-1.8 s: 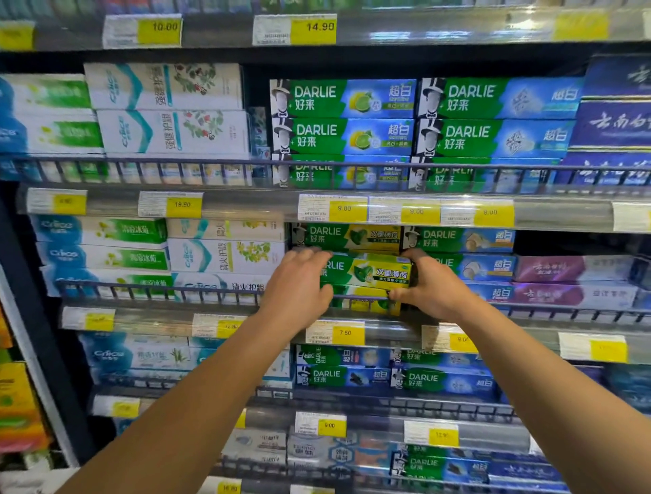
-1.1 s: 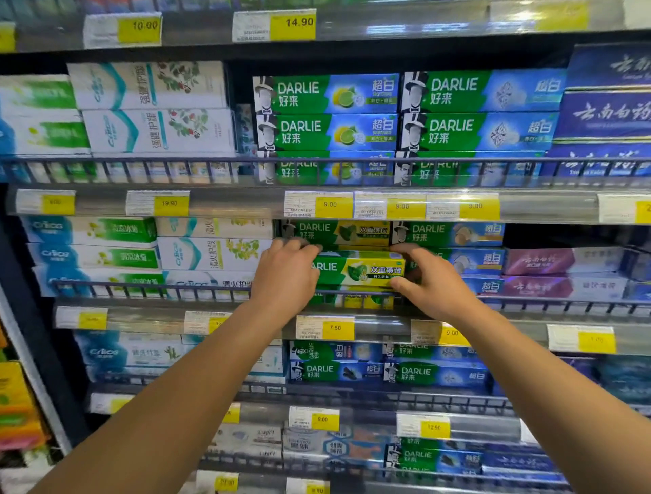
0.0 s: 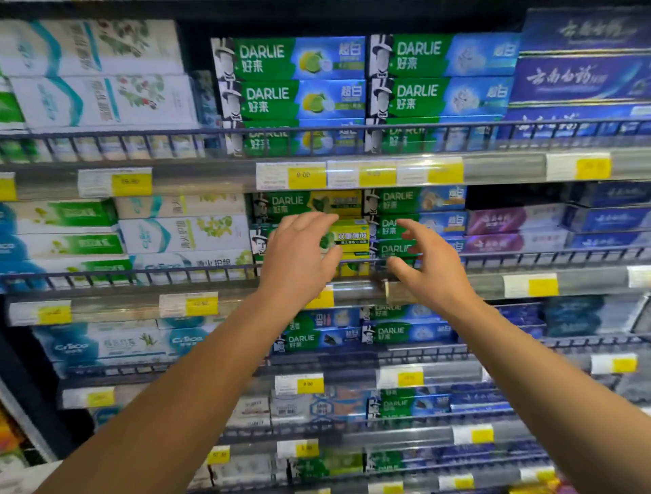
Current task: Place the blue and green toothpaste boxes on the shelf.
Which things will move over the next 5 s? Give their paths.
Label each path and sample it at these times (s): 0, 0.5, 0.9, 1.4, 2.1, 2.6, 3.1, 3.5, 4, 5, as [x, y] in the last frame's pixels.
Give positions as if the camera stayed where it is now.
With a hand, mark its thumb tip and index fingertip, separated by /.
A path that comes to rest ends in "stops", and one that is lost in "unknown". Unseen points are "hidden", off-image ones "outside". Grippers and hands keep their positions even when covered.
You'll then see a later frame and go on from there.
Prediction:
left hand: [337, 243]/[335, 213] [565, 464]/[538, 416] outside outside outside outside outside outside outside outside
right hand: [388, 256]/[400, 217] outside/[588, 437] outside outside outside outside outside outside outside outside

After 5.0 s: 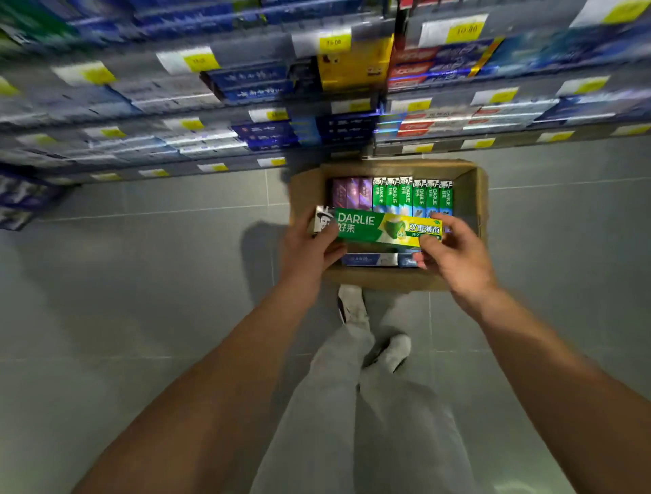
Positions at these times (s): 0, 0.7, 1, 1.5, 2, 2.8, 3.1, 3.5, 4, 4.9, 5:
green and yellow Darlie toothpaste box: [378, 227] outside hidden hidden hidden hidden hidden hidden hidden hidden hidden
left hand: [336, 228]/[326, 207] outside unknown
right hand: [421, 239]/[427, 217] outside unknown

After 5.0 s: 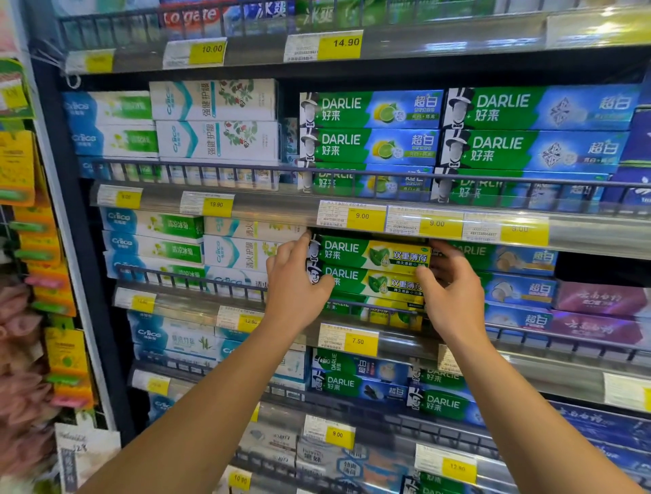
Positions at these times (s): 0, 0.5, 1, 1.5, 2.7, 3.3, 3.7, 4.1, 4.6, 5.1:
left hand: [327, 271]/[305, 229] [328, 277]/[307, 234] [354, 329]/[337, 285] outside outside outside outside outside outside outside
right hand: [420, 265]/[431, 241] [418, 268]/[437, 246] [446, 345]/[462, 314] outside unknown

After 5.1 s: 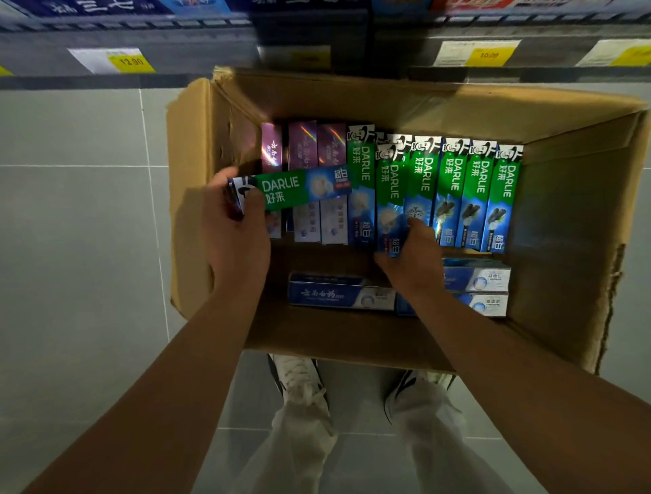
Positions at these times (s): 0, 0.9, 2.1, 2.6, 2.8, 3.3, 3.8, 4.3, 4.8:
blue and green Darlie toothpaste box: [390, 200] outside hidden hidden hidden hidden hidden hidden hidden
right hand: [375, 253]/[409, 220] outside unknown

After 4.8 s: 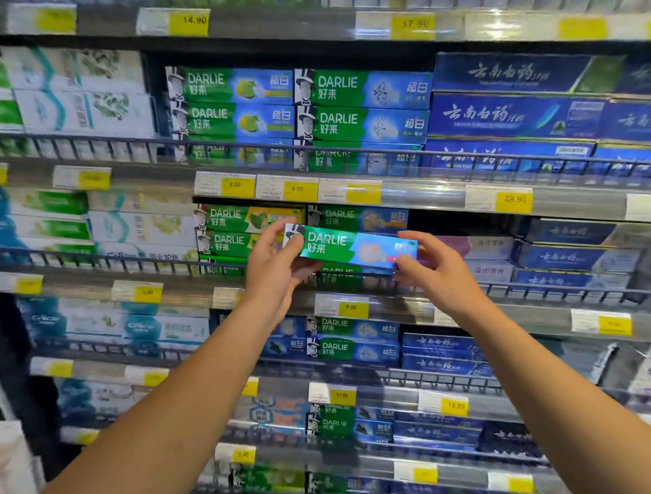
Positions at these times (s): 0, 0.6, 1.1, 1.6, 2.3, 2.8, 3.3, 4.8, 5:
blue and green Darlie toothpaste box: [351, 247] [369, 248] [364, 253] stops
left hand: [299, 237]/[298, 222] [330, 256]/[316, 231] [333, 270]/[324, 230] [333, 271]/[324, 231] [364, 362]/[357, 323] outside outside outside outside
right hand: [398, 257]/[396, 238] [403, 252]/[408, 234] [396, 258]/[400, 238] [397, 257]/[401, 235] [421, 387]/[438, 352] outside outside outside outside

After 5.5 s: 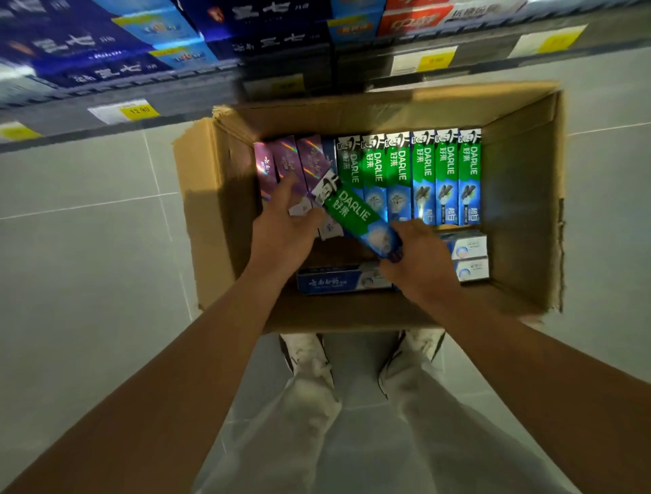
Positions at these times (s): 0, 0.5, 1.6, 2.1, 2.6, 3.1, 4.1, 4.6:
left hand: [321, 204]/[299, 171] outside/[46, 476] unknown
right hand: [385, 261]/[389, 236] outside unknown

